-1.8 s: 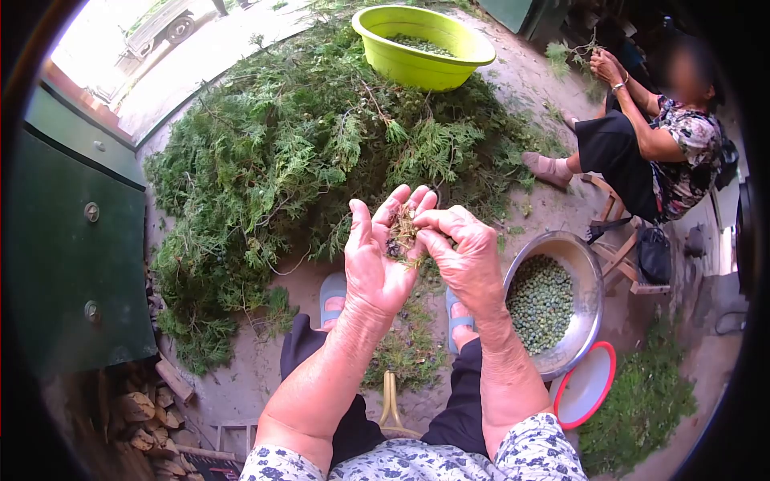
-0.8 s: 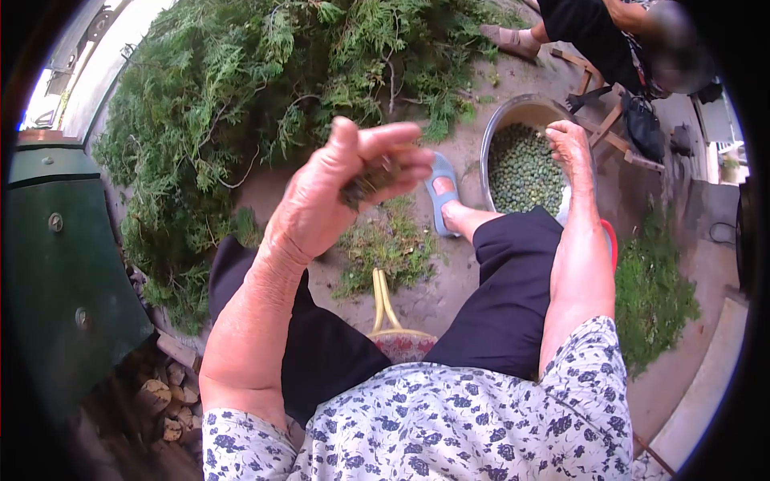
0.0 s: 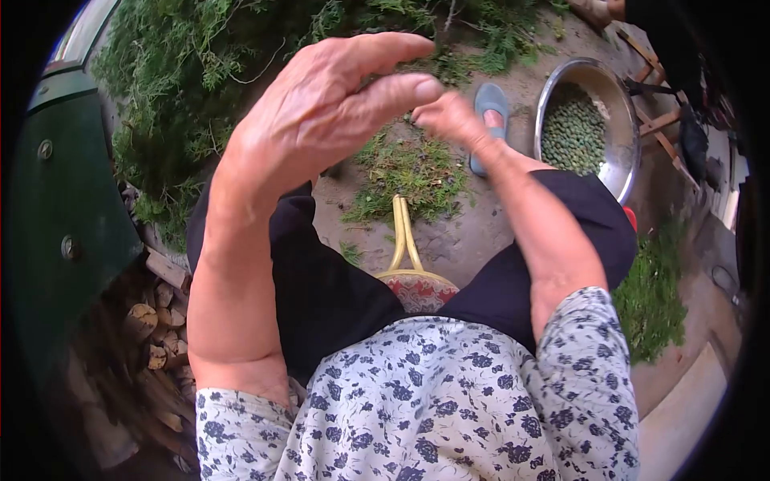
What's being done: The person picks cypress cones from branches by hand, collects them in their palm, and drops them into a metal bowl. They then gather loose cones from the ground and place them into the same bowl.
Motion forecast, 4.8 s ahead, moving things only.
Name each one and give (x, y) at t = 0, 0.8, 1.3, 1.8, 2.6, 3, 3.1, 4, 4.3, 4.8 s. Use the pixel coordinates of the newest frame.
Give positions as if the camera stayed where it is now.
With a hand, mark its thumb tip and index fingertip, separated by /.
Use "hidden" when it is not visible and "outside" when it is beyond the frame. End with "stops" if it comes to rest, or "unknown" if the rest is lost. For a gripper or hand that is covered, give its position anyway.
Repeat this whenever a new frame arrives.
left hand: (420, 120)/(423, 62) (325, 139)/(292, 86) (316, 62)/(302, 49) (357, 80)/(369, 92) (363, 97)/(371, 106) (359, 95)/(369, 104) (359, 94)/(369, 103) (352, 89)/(363, 96) (357, 102)/(362, 95) (357, 103)/(362, 96)
right hand: (420, 121)/(414, 118) (370, 200)/(367, 199) (396, 144)/(401, 137) (392, 89)/(393, 83) (416, 101)/(417, 93) (411, 96)/(410, 91) (426, 97)/(428, 92) (361, 112)/(363, 104) (359, 125)/(360, 119) (366, 107)/(365, 93)

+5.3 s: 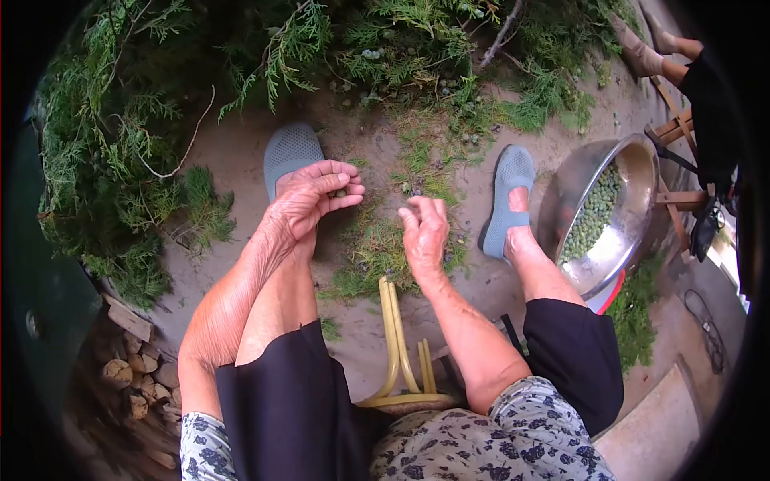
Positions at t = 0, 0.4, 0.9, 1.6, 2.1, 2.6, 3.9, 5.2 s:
right hand: (400, 212)/(410, 202) (394, 196)/(405, 185) (421, 136)/(460, 110) (389, 180)/(409, 148) (387, 173)/(399, 136) (478, 149)/(483, 142) (391, 162)/(390, 152) (370, 172)/(355, 173)

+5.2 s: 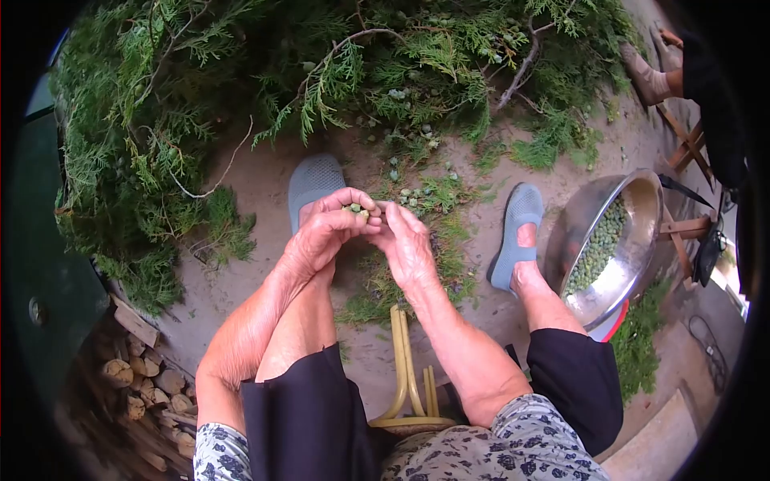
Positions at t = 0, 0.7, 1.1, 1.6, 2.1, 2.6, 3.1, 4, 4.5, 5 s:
handful of green cypress cones: (357, 212) (399, 230) (404, 238) (610, 213) hidden hidden hidden hidden hidden hidden
left hand: (362, 210)/(372, 206) (323, 240)/(316, 235) (315, 249)/(311, 240) (297, 255)/(293, 240) (364, 164)/(367, 153) (373, 214)/(381, 210) (374, 200)/(371, 173) (338, 179)/(358, 186) (324, 172)/(352, 181) (322, 172)/(347, 182)
right hand: (391, 207)/(377, 207) (407, 199)/(391, 213) (412, 209)/(397, 222) (635, 201)/(620, 200) (445, 157)/(447, 142) (431, 206)/(428, 195) (414, 150)/(416, 140) (390, 152)/(401, 141) (373, 141)/(369, 134) (417, 172)/(418, 163)

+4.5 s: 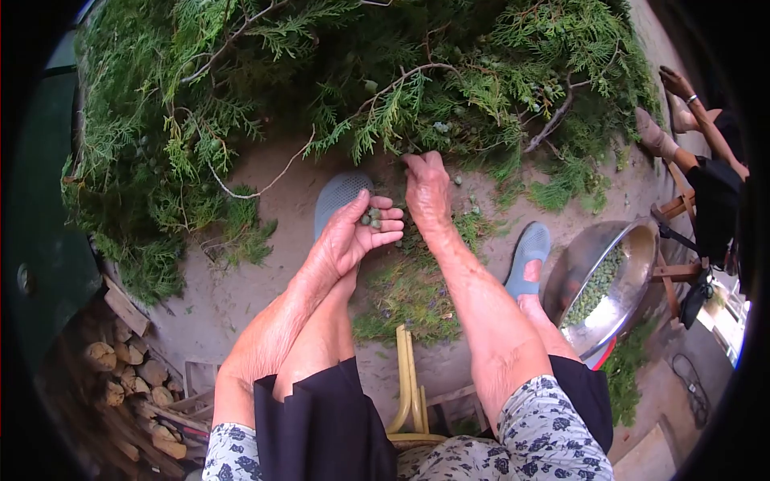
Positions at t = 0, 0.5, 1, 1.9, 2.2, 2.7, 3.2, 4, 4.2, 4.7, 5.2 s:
handful of green cypress cones: (371, 218) (369, 218) (373, 222) (356, 224) (371, 231) hidden hidden hidden hidden hidden hidden
small cypress sprig with cones: hidden hidden (435, 208) (436, 205) (412, 228) (410, 232) outside hidden hidden hidden hidden
left hand: (362, 191)/(387, 204) (360, 190)/(382, 204) (366, 190)/(388, 203) (352, 194)/(365, 206) (380, 207)/(389, 207) (396, 214)/(399, 217) outside unknown
right hand: (412, 167)/(408, 159) (446, 203)/(448, 194) (423, 214)/(423, 203) (443, 194)/(444, 194) (424, 216)/(428, 220) (418, 222)/(414, 222) outside/(605, 468) unknown

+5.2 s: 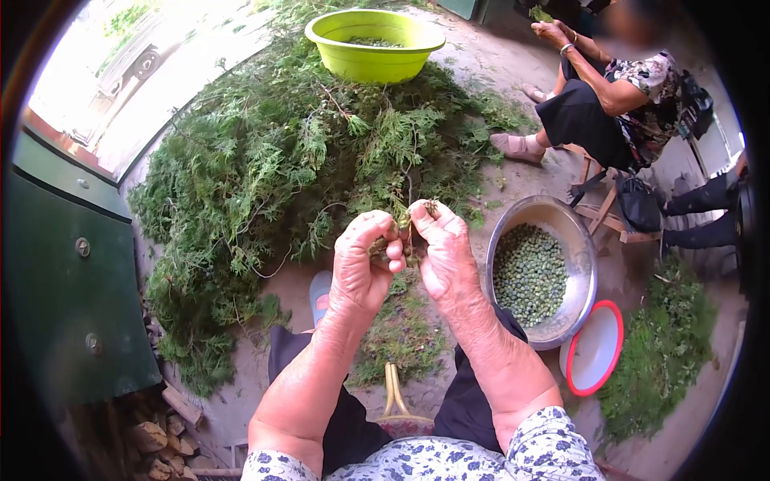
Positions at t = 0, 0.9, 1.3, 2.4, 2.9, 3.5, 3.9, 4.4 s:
handful of green cypress cones: (379, 248) (389, 252) (393, 254) hidden hidden (423, 256) (401, 262) (347, 238)
small cypress sprig with cones: (413, 221) (437, 219) (443, 215) (449, 202) (450, 212) (451, 210) (450, 210) hidden
left hand: (381, 217)/(383, 219) (416, 228)/(417, 233) (399, 230)/(402, 223) (412, 225)/(431, 221) (427, 228)/(432, 224) (416, 229)/(418, 227) (397, 226)/(402, 226) (307, 211)/(341, 202)
right hand: (418, 204)/(413, 211) (436, 202)/(433, 206) (456, 192)/(452, 197) (457, 192)/(451, 191) (470, 193)/(459, 199) (461, 196)/(448, 200) (465, 191)/(451, 191) (382, 282)/(381, 275)

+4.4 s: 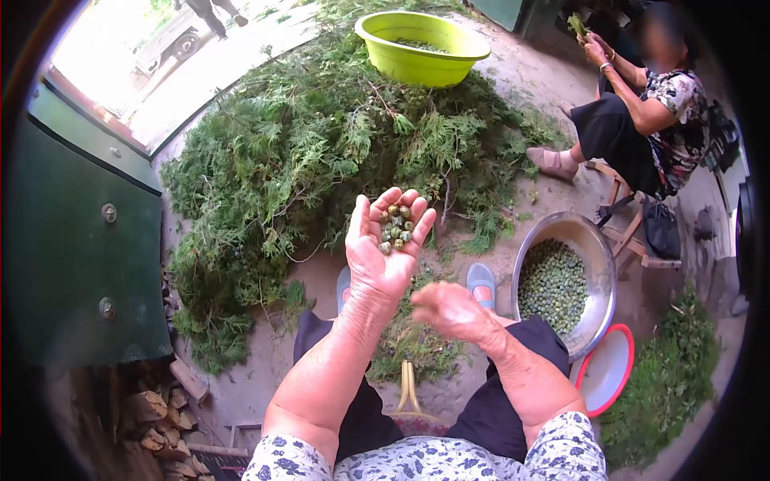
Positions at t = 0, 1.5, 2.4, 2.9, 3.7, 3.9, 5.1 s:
left hand: (359, 198)/(393, 193) (329, 210)/(348, 207) (304, 239)/(325, 226) (304, 240)/(322, 228) (296, 239)/(314, 234) (304, 241)/(323, 235) (383, 290)/(388, 297)
right hand: (421, 275)/(419, 269) (557, 262)/(552, 260) (432, 298)/(431, 286) (433, 292)/(432, 284) (387, 286)/(385, 273) (432, 313)/(433, 304) (410, 302)/(413, 296)

